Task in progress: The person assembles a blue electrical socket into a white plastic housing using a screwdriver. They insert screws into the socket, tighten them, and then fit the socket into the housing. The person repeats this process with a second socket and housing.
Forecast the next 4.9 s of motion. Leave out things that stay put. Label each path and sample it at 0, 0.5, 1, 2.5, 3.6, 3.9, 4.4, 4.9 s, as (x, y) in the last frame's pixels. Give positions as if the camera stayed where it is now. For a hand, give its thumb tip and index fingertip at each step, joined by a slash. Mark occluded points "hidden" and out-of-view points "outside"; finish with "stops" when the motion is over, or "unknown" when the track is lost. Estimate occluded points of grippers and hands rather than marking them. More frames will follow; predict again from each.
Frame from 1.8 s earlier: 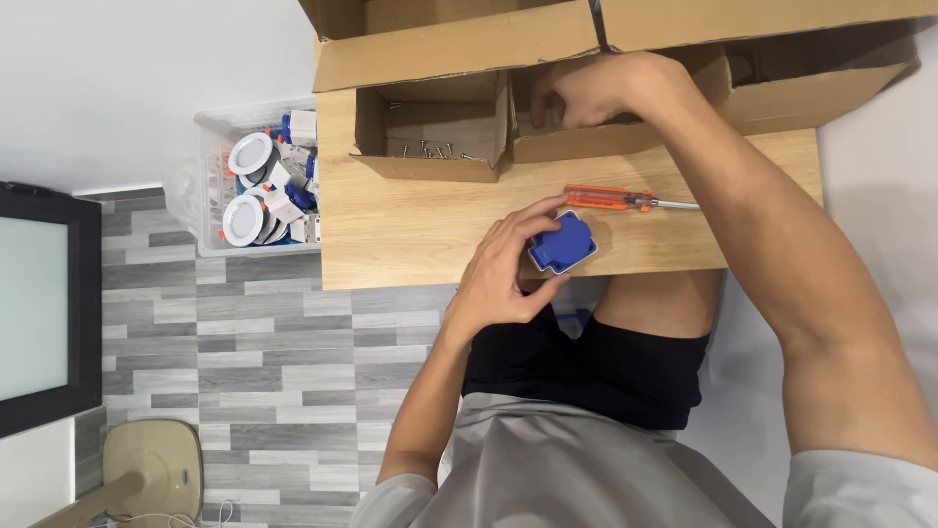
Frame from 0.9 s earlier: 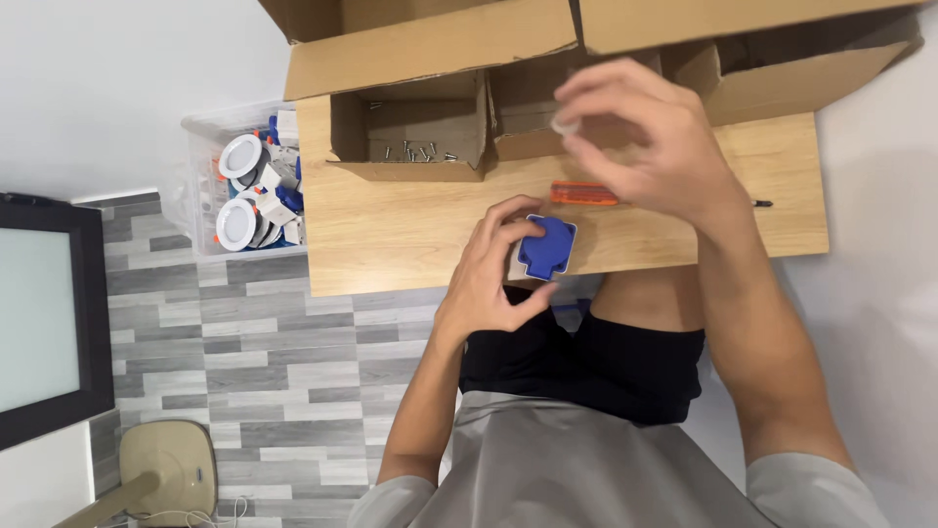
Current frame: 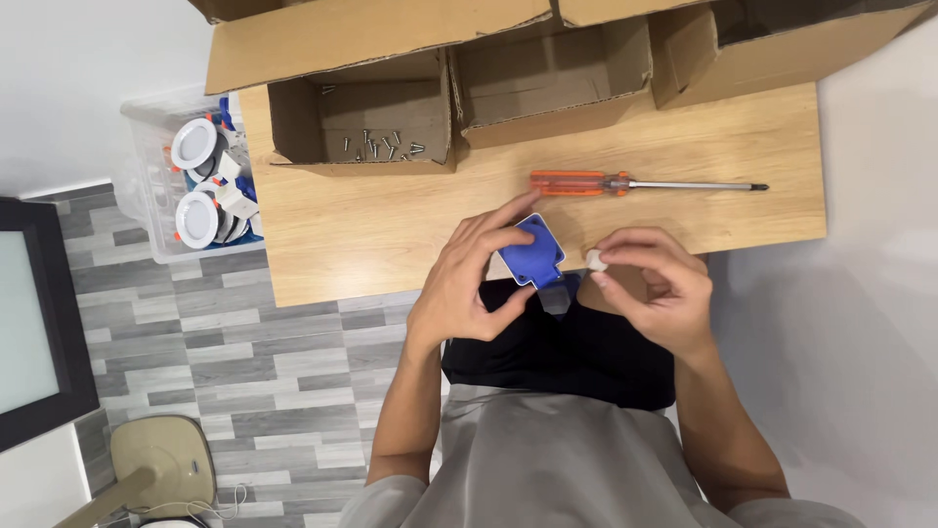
blue socket in white housing: (531, 252) (528, 255) (524, 258) (501, 251) (511, 308) (500, 262) (508, 244) (510, 239)
orange-handled screwdriver: (623, 183) (623, 183) (623, 183) (623, 183) (623, 183) (595, 181) (733, 192) (634, 151)
small white round cap: (595, 260) (567, 276) (564, 271) hidden hidden hidden hidden hidden
left hand: (542, 289)/(535, 240) (544, 284)/(528, 241) (545, 280)/(517, 245) (522, 267)/(474, 274) (511, 355)/(514, 363) (523, 300)/(475, 271) (524, 264)/(483, 232) (518, 249)/(488, 222)
right hand: (587, 273)/(598, 253) (563, 283)/(569, 271) (560, 275)/(564, 264) (544, 230)/(549, 242) (524, 235)/(543, 263) (562, 206)/(577, 160) (737, 206)/(737, 170) (722, 166)/(676, 124)

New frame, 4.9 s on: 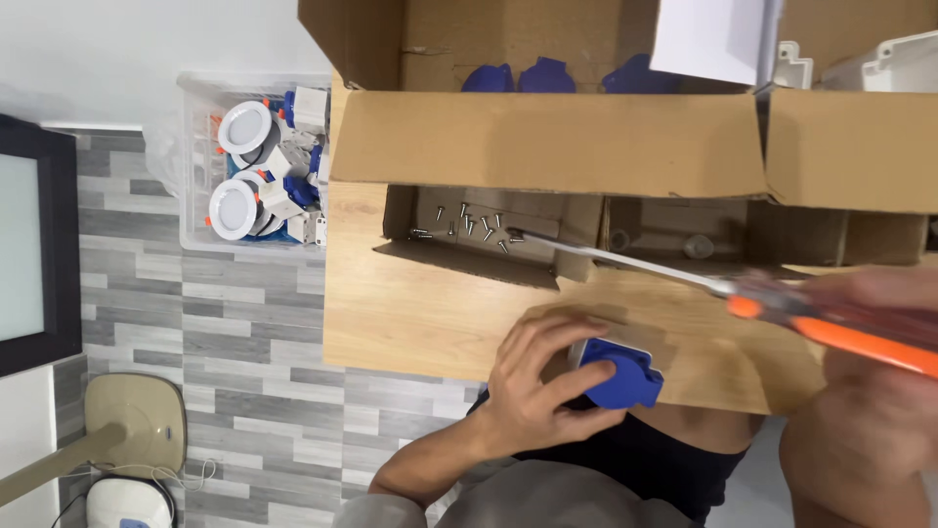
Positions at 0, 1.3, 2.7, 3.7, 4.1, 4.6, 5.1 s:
blue socket in white housing: (617, 373) (620, 341) (620, 341) (621, 339) (627, 343) stops
orange-handled screwdriver: (769, 304) (874, 304) outside (907, 474) (867, 409) outside (876, 449)
small metal screw: (513, 236) (575, 270) (648, 486) (740, 500) (713, 449) (744, 527) (712, 452)
left hand: (634, 398)/(610, 364) (649, 406)/(595, 331) (619, 410)/(627, 404) (654, 394)/(634, 327) (657, 404)/(633, 331) stops
right hand: (902, 383)/(824, 288) outside unknown

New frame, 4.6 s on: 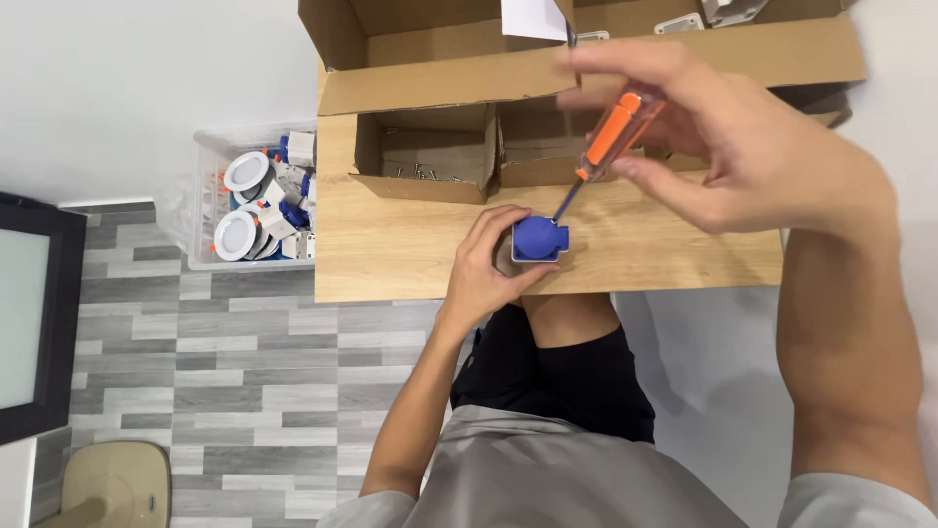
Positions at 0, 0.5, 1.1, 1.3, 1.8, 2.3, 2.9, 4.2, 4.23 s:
right hand: (619, 168)/(578, 62) (549, 170)/(597, 86) (618, 171)/(588, 80) (578, 175)/(596, 78) (564, 182)/(594, 92) (593, 173)/(594, 94) (624, 188)/(573, 119) (575, 186)/(577, 113) (568, 185)/(576, 108)

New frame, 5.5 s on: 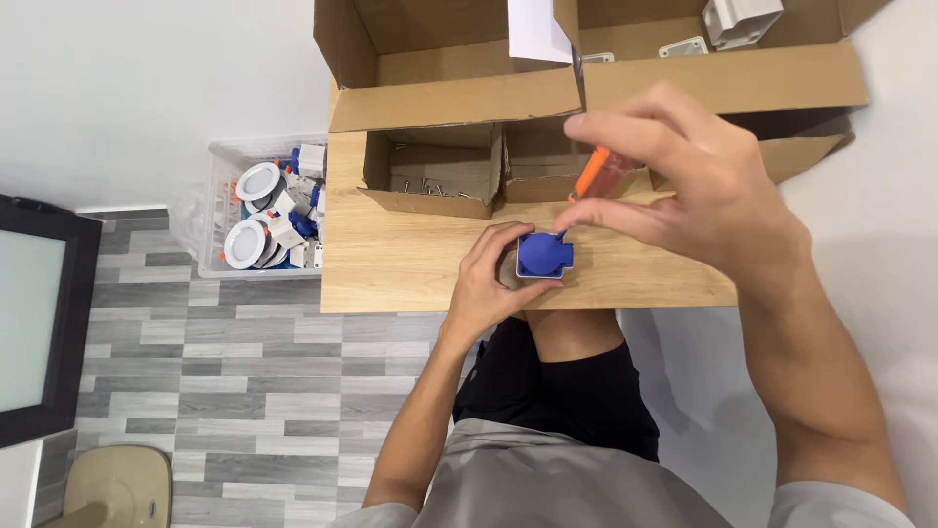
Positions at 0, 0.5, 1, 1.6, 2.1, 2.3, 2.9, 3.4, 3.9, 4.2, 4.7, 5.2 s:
orange-handled screwdriver: (588, 185) (590, 184) (594, 181) (608, 173) (584, 140) (530, 141) (513, 161) (537, 155) (678, 242) (687, 302) (698, 327) (726, 286)
small metal screw: hidden hidden hidden hidden hidden hidden (435, 152) (429, 155) (493, 222) (503, 284) (525, 314) hidden
left hand: (563, 288)/(531, 228) (563, 286)/(532, 228) (562, 287)/(531, 228) (566, 283)/(534, 230) (563, 277)/(534, 229) (564, 275)/(534, 224) (565, 267)/(537, 222) (565, 285)/(533, 223) (496, 269)/(488, 242) (510, 289)/(505, 267) (524, 313)/(526, 303) (566, 333)/(552, 266)
right hand: (559, 215)/(576, 136) (580, 209)/(587, 124) (552, 215)/(594, 114) (577, 189)/(631, 105) (623, 140)/(679, 72) (566, 162)/(595, 104) (534, 185)/(547, 145) (572, 167)/(616, 124) (756, 264)/(824, 227) (766, 328)/(828, 292) (776, 349)/(832, 307) (803, 291)/(893, 233)

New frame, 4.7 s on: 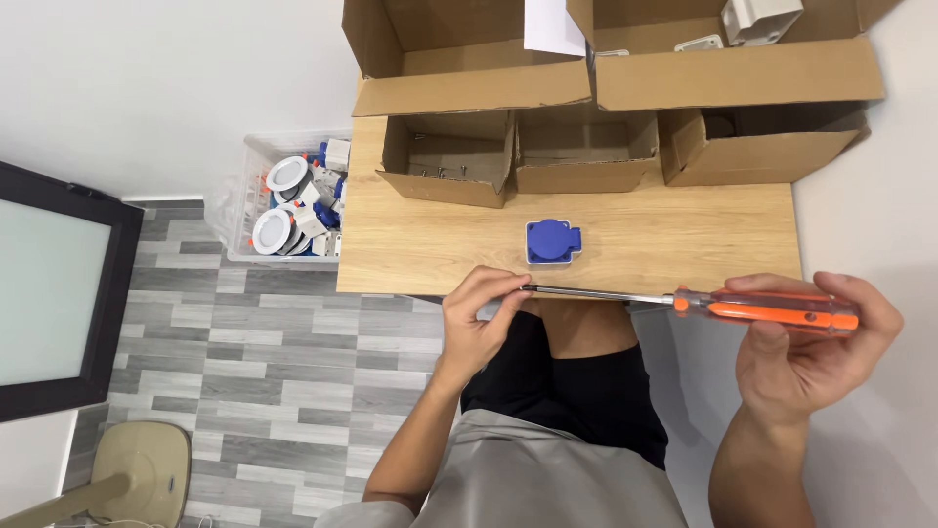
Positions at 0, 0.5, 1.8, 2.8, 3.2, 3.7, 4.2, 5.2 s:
orange-handled screwdriver: (693, 304) (717, 257) (635, 199) (629, 192) stops
small metal screw: (525, 287) hidden (561, 256) stops
left hand: (526, 290)/(527, 280) (566, 311)/(554, 243) (541, 286)/(554, 219) stops
right hand: (767, 323)/(826, 284) (790, 260)/(879, 201) (648, 187)/(672, 109) (640, 218)/(638, 119) (598, 207)/(652, 128) (632, 220)/(638, 125) (589, 211)/(651, 118) (595, 204)/(651, 119)

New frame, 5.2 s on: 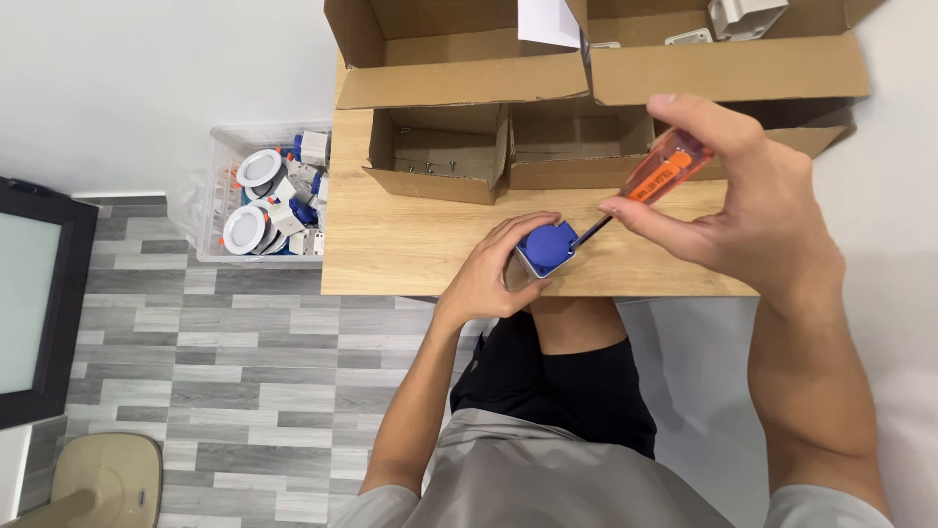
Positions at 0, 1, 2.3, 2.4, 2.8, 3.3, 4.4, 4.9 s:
orange-handled screwdriver: (635, 191) (624, 198) (619, 197) (617, 199) (621, 195) (620, 205) stops
right hand: (602, 201)/(667, 114) (590, 221)/(649, 124) (597, 223)/(646, 127) (618, 211)/(642, 125) (603, 215)/(646, 125) (597, 227)/(631, 144) (598, 225)/(624, 158) (632, 226)/(629, 159)

